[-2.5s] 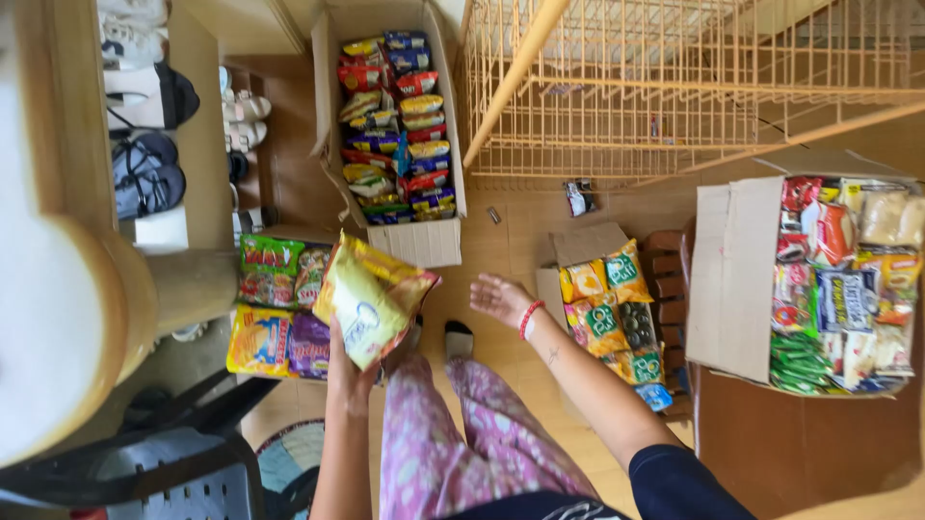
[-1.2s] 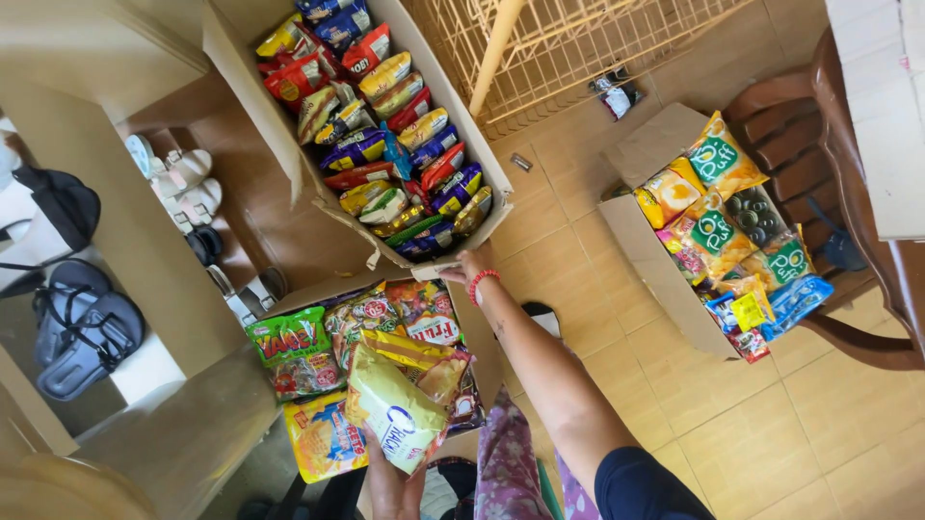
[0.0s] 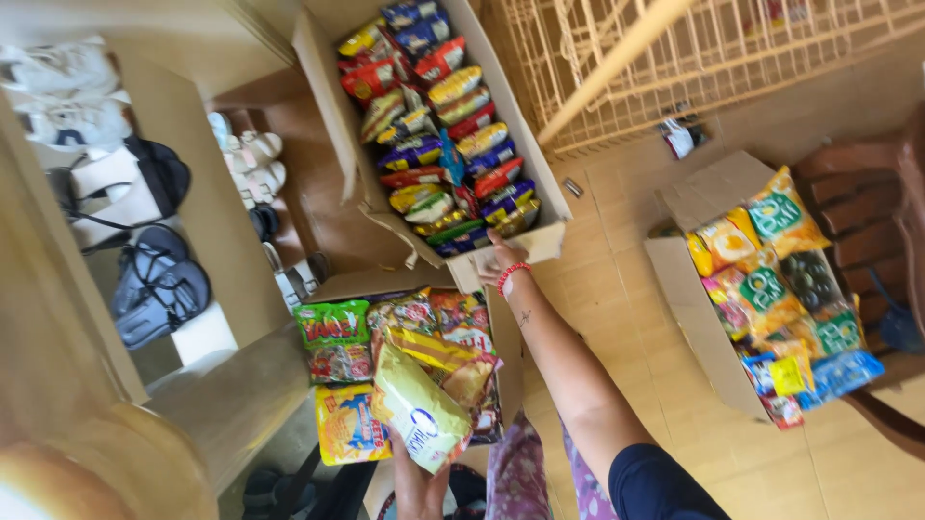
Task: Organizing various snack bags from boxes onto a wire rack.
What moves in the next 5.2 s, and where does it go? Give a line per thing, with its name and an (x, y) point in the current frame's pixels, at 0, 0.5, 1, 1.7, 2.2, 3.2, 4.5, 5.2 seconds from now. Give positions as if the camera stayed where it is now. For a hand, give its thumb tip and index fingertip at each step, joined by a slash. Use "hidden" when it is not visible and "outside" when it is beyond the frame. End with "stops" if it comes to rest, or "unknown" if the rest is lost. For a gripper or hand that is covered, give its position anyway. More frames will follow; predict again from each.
long cardboard box of snack bags: (431, 133) (436, 128) (448, 179) outside outside outside outside outside
pale yellow Cracklings bag: (419, 412) (427, 439) (382, 496) (379, 414) (630, 355) outside outside outside
gold Crispy Patata bag: (455, 368) (464, 390) (425, 433) hidden hidden outside outside outside
left hand: (388, 427)/(412, 403) (391, 476)/(418, 443) outside/(365, 512) (347, 441)/(352, 402) (626, 342)/(593, 348) outside outside outside
right hand: (488, 225)/(509, 246) (497, 246)/(490, 245) (532, 279)/(535, 253) outside/(912, 480) outside outside outside outside

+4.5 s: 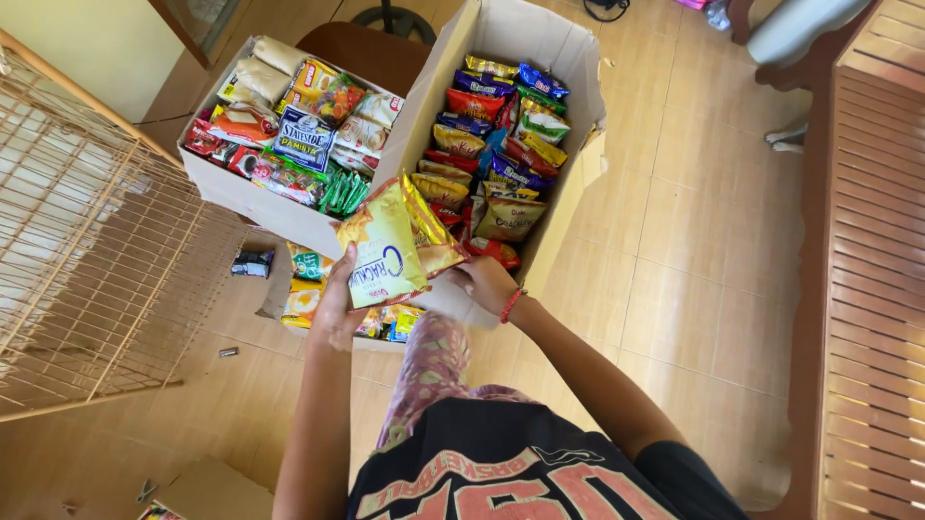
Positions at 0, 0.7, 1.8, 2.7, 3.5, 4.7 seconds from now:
pale yellow Cracklings bag: (382, 248) (364, 184) (435, 202) (451, 230) (447, 240) hidden
gold Crispy Patata bag: (434, 234) (498, 190) hidden hidden hidden hidden
left hand: (346, 248)/(370, 244) (332, 184)/(358, 182) (444, 209)/(407, 206) (455, 275)/(455, 276) (469, 283)/(438, 241) (254, 472)/(239, 445)
right hand: (454, 281)/(446, 271) (504, 207)/(513, 179) (481, 190)/(463, 208) (468, 241)/(459, 222) (455, 253)/(450, 232) (243, 341)/(223, 343)

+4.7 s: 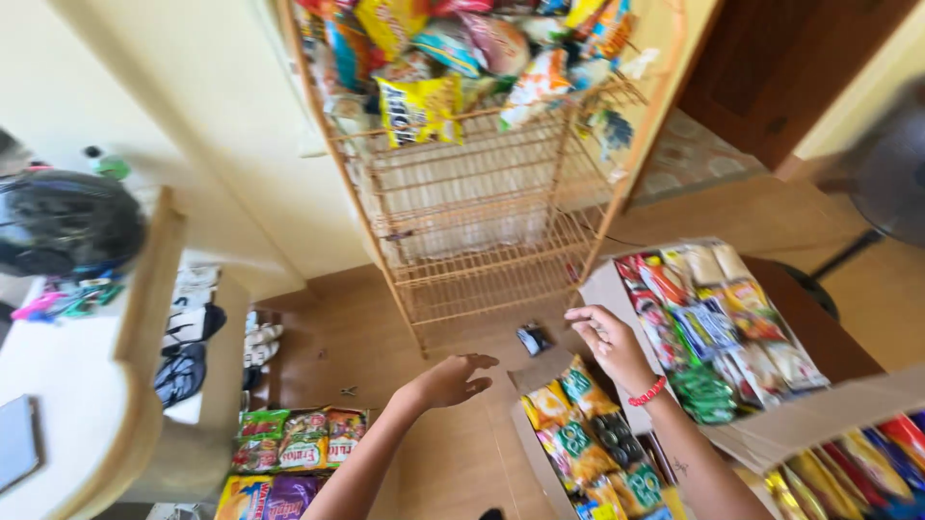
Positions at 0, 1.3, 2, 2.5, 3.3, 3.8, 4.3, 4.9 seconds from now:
yellow Moby caramel puffs bag: (421, 111) (365, 70) (349, 100) (409, 107) (667, 287) (823, 359) (781, 325) (784, 337)
yellow Cheez-It bag: (390, 22) (390, 22) (410, 28) (540, 43) (691, 335) (808, 409) (758, 403) (713, 401)
left hand: (489, 385)/(496, 365) (370, 100)/(330, 63) (360, 114)/(330, 78) (403, 121)/(391, 86) (671, 323)/(680, 318) (781, 393)/(797, 378) (745, 343)/(778, 337) (748, 347)/(783, 345)
right hand: (581, 329)/(572, 318) (396, 78)/(404, 68) (420, 38)/outside (499, 59)/(535, 31) (686, 344)/(748, 333) (797, 428)/(863, 426) (751, 419)/(788, 408) (707, 419)/(718, 388)

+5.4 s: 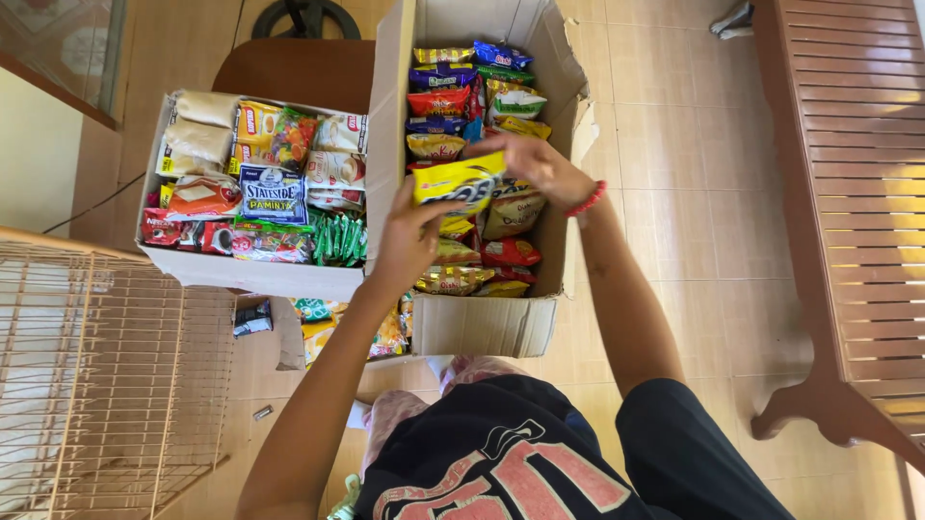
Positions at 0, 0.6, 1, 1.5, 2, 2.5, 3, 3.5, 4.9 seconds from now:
yellow Moby caramel puffs bag: (460, 185) (511, 272) (494, 281) (502, 280) (506, 270) hidden hidden hidden hidden
left hand: (433, 219)/(458, 199) (471, 286)/(468, 261) (476, 272)/(467, 267) (469, 276)/(468, 272) (448, 282)/(460, 254) (288, 397)/(284, 371) outside outside outside
right hand: (502, 159)/(478, 146) (531, 270)/(511, 244) (514, 282)/(492, 266) (511, 280)/(501, 272) (495, 251)/(485, 247) (300, 393)/(286, 381) outside outside unknown

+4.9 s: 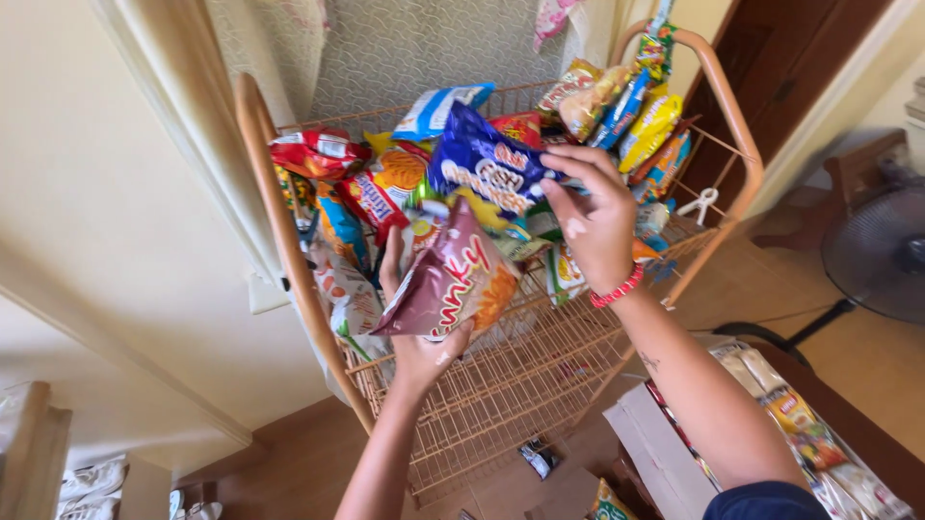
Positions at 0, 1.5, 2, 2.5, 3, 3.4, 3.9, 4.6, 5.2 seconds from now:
maroon Funky snack bag: (451, 282) outside outside outside outside outside outside outside outside
dark blue and green snack bag: (487, 163) outside outside outside outside stops
left hand: (474, 320)/(396, 236) (829, 511)/(826, 501) outside/(849, 513) outside outside outside outside (742, 516)/(759, 502) (502, 366)/(527, 339)
right hand: (542, 185)/(541, 157) outside outside outside outside outside outside outside/(817, 515) (560, 383)/(548, 372)

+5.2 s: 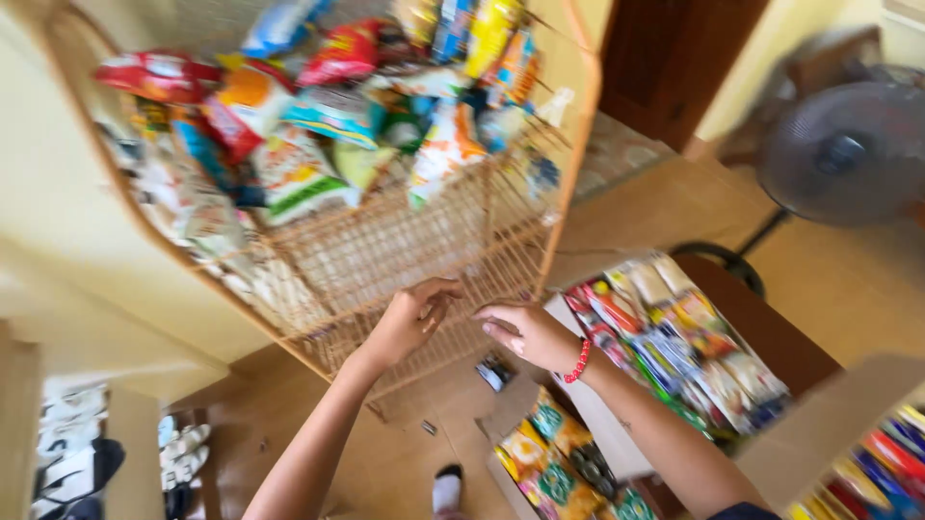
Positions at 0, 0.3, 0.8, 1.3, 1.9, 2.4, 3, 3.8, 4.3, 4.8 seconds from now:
red Cheez-It bag: (159, 75) (159, 75) (143, 92) (185, 153) (166, 231) (178, 230) (229, 225) (432, 239) (488, 260) (606, 330)
red and white Rinbee bag: (246, 108) (246, 108) (246, 108) (246, 108) (246, 108) (238, 124) (240, 72) (489, 240) (518, 306) (601, 383)
left hand: (436, 316)/(458, 289) (265, 251)/(259, 212) (194, 256)/(161, 203) (234, 218)/(81, 159) (179, 253)/(101, 250) (189, 246)/(110, 246) (230, 256)/(230, 236) (463, 274)/(459, 250) (493, 285)/(498, 286) (593, 345)/(594, 345)
right hand: (485, 328)/(475, 319) (313, 230)/(292, 217) (214, 143)/(193, 106) (263, 159)/(250, 134) (294, 130)/(288, 112) (267, 131)/(289, 82) (308, 99)/(315, 108) (507, 295)/(503, 290) (586, 341)/(581, 326) (639, 389)/(640, 376)

